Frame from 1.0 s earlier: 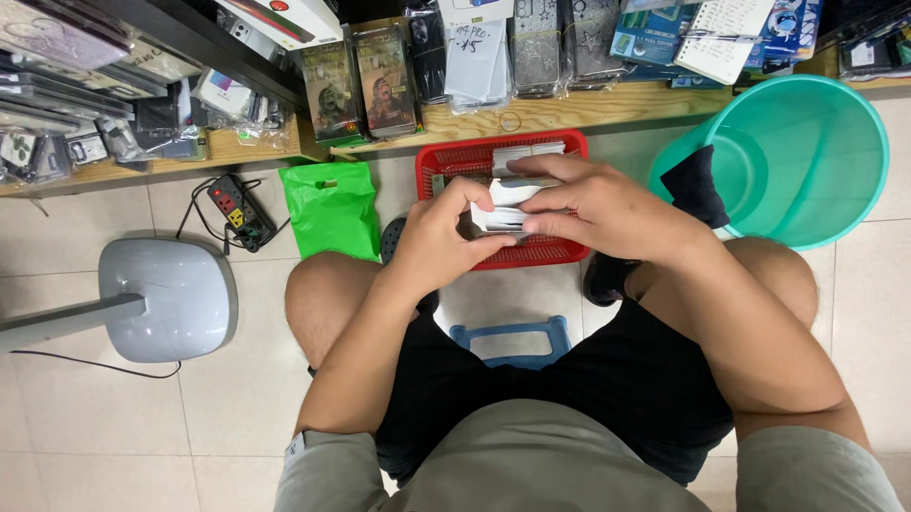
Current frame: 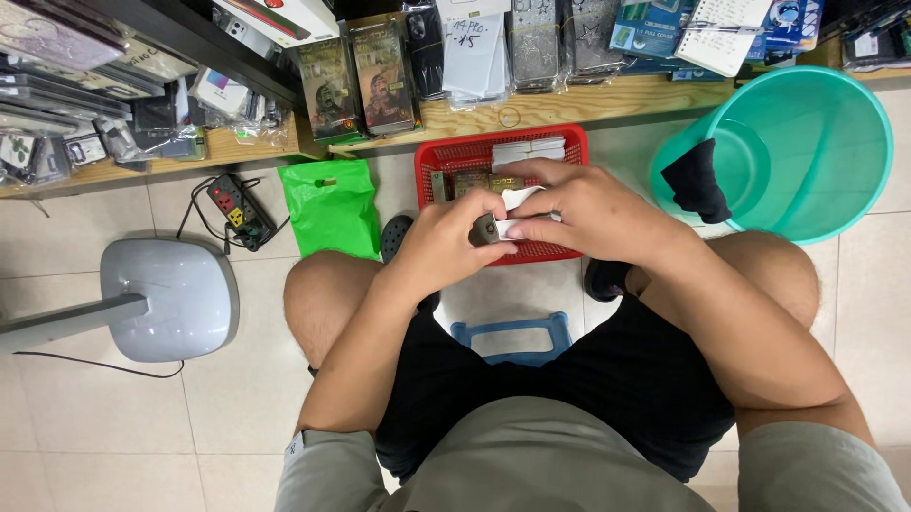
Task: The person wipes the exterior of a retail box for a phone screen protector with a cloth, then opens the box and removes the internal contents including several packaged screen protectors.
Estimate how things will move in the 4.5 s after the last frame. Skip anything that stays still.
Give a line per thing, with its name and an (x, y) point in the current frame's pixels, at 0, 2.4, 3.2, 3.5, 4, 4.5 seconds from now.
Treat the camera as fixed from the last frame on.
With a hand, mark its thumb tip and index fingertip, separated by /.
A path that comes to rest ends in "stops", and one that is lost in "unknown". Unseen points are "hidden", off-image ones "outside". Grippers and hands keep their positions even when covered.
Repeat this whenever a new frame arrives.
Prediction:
screen protector retail box: (510, 216) (527, 211) (534, 217) stops
stack of white sleeved screen protectors: (510, 228) (668, 103) (643, 106) (584, 133) (507, 114) (500, 103)
left hand: (508, 251)/(497, 214) (511, 189)/(486, 157) (528, 110)/(533, 124) (524, 152)/(588, 140) (494, 160)/(503, 134) (493, 159)/(496, 134)
right hand: (509, 239)/(512, 223) (757, 19)/(783, 7) (688, 35)/(702, 26) (607, 71)/(596, 55) (530, 125)/(551, 109) (528, 111)/(540, 107)

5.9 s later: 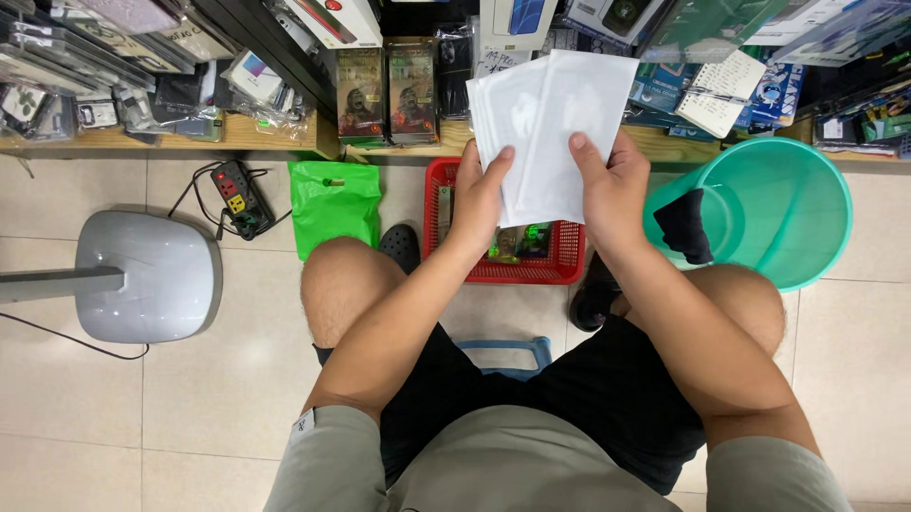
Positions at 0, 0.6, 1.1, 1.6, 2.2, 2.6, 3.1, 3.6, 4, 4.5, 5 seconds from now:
stack of white sleeved screen protectors: (548, 138) (539, 140) (502, 216) (517, 204) (510, 227) (502, 238) stops
single white paper sleeve: hidden hidden hidden hidden hidden (512, 190) (492, 147) (493, 126) (513, 139) (511, 148) (507, 182)
black screen protector with gorilla print: hidden hidden hidden hidden hidden hidden hidden hidden hidden (507, 58) (512, 85)
left hand: (511, 144)/(507, 141) (501, 143)/(487, 112) (461, 145)/(489, 126) (498, 135)/(507, 122) (509, 148)/(516, 136) (479, 137)/(475, 107) (487, 120)/(526, 120) (435, 69)/(531, 68) (460, 82)/(560, 98) (459, 103)/(557, 119) (467, 127)/(556, 152)
right hand: (573, 133)/(575, 138) (544, 148)/(544, 138) (500, 218)/(505, 219) (510, 211)/(513, 215) (506, 225)/(513, 230) (509, 189)/(509, 184) (502, 148)/(493, 154) (508, 213)/(539, 184) (520, 218)/(530, 213) (521, 209)/(528, 202) (582, 188)/(573, 154)

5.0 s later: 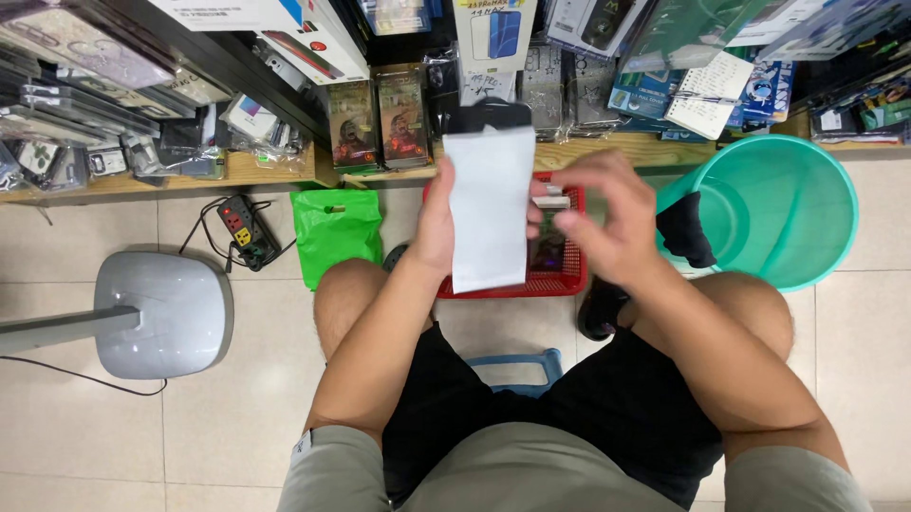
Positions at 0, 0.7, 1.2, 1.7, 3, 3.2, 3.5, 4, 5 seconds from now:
single white paper sleeve: (490, 209) (547, 287) (568, 300) (546, 307) (500, 274) (483, 266) (477, 264) (454, 250) (481, 256)
black screen protector with gorilla print: (487, 117) (586, 185) (684, 138) (574, 216) (535, 240) (522, 233) (516, 229) (487, 208) (514, 222)
left hand: (446, 160)/(536, 177) (508, 210)/(607, 266) (554, 238)/(623, 269) (526, 198)/(609, 231) (492, 186)/(571, 211) (486, 188)/(557, 203) (472, 187)/(547, 193) (439, 168)/(516, 162) (478, 188)/(537, 174)
right hand: (562, 212)/(551, 179) (656, 163)/(571, 124) (810, 48)/(729, 37) (642, 113)/(574, 129) (600, 170)/(549, 145) (575, 215)/(547, 143) (557, 235)/(529, 162) (518, 277)/(490, 211) (521, 246)/(510, 168)

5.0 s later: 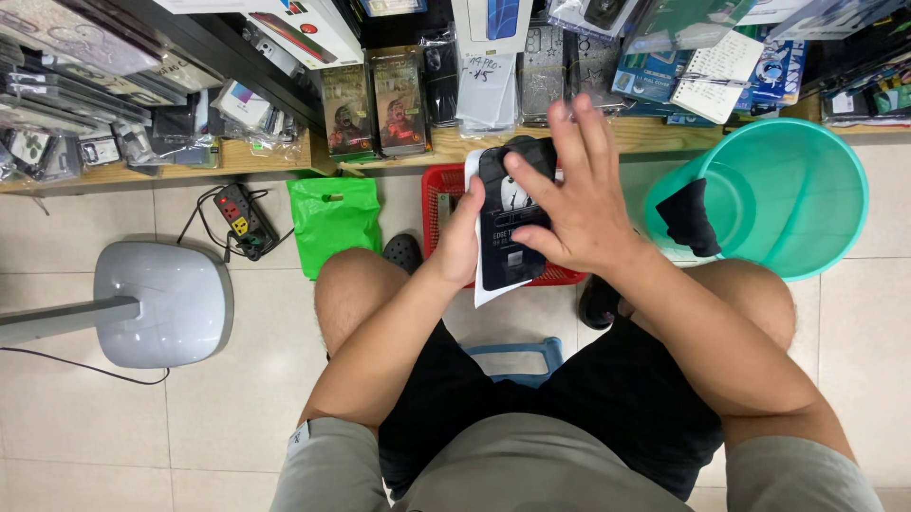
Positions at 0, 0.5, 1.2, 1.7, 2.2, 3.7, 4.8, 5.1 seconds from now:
single white paper sleeve: (478, 249) (439, 232) (409, 227) (446, 232) (470, 258) (506, 262) (504, 241) (519, 226)
black screen protector with gorilla print: (512, 213) (469, 189) (425, 167) (477, 192) (508, 216) (530, 219) (532, 205) (542, 209)
left hand: (475, 179)/(536, 163) (410, 145)/(500, 141) (366, 138)/(453, 122) (419, 147)/(504, 144) (456, 171)/(534, 167) (498, 195)/(549, 180) (507, 187)/(544, 164) (526, 197)/(534, 153)
right hand: (519, 240)/(507, 158) (474, 306)/(446, 248) (494, 299)/(467, 245) (490, 305)/(456, 254) (530, 244)/(504, 174) (526, 236)/(518, 148) (537, 202)/(563, 111) (552, 179)/(560, 106)

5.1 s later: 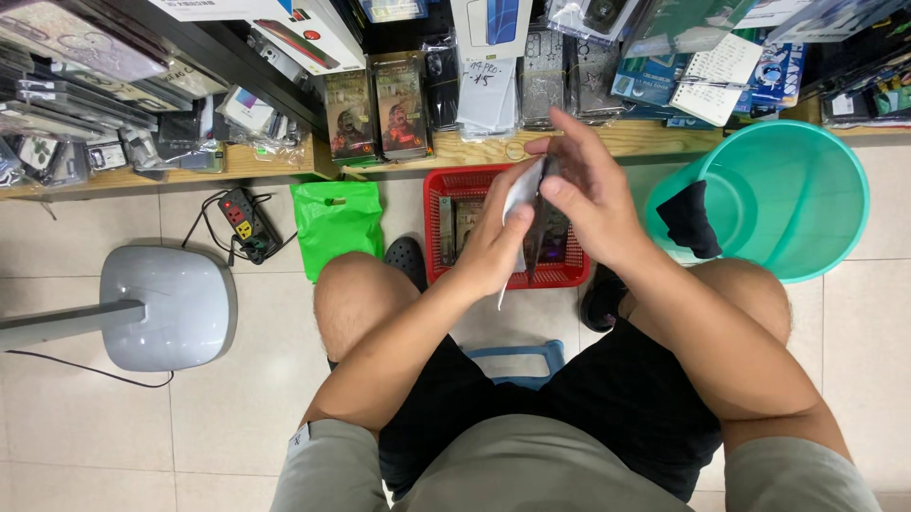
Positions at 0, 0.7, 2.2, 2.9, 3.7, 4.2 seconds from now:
single white paper sleeve: (517, 228) (502, 220) (482, 267) (465, 232) (460, 232) (471, 238)
black screen protector with gorilla print: (539, 210) (608, 195) (515, 211) (498, 198) stops
left hand: (523, 199)/(531, 156) (477, 173)/(525, 165) (468, 182)/(547, 185) (464, 187)/(520, 163) (456, 178)/(516, 161) (467, 171)/(510, 152)
right hand: (548, 181)/(556, 110) (687, 118)/(607, 86) (558, 215)/(535, 139) (544, 218)/(532, 161) (519, 260)/(502, 192) (502, 279)/(483, 225)

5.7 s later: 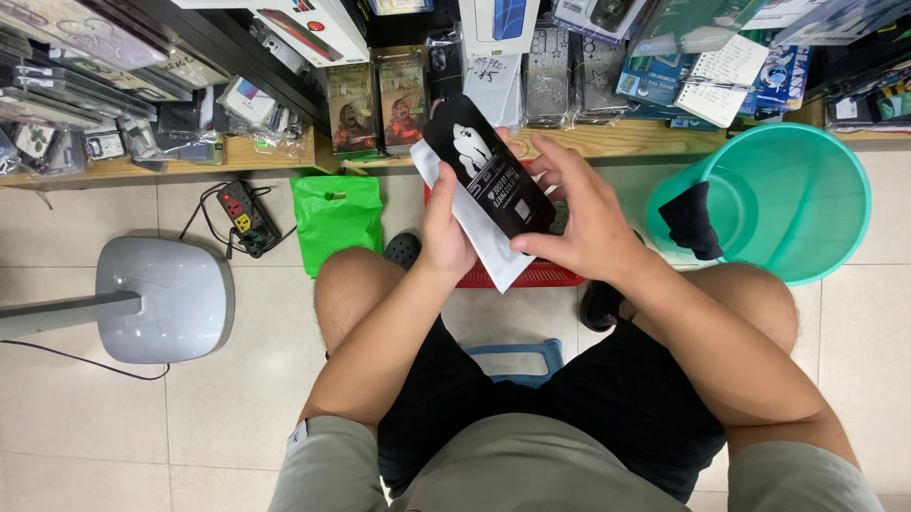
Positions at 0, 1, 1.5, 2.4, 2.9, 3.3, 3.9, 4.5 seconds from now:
single white paper sleeve: (477, 228) (458, 199) (462, 203) (447, 208) (440, 208) (437, 196) (455, 231) (455, 238)
black screen protector with gorilla print: (488, 171) (548, 158) (541, 171) (517, 147) (511, 157) (514, 147) (480, 170) (471, 179)
left hand: (453, 166)/(493, 130) (446, 160)/(450, 108) (453, 157)/(459, 114) (429, 170)/(432, 116) (414, 170)/(430, 120) (414, 163)/(422, 111) (430, 180)/(452, 137) (441, 173)/(480, 134)
right hand: (510, 240)/(542, 135) (568, 223)/(635, 157) (550, 228)/(598, 179) (551, 190)/(579, 121) (550, 208)/(575, 126) (591, 172)/(530, 183) (550, 188)/(501, 217) (536, 177)/(519, 188)

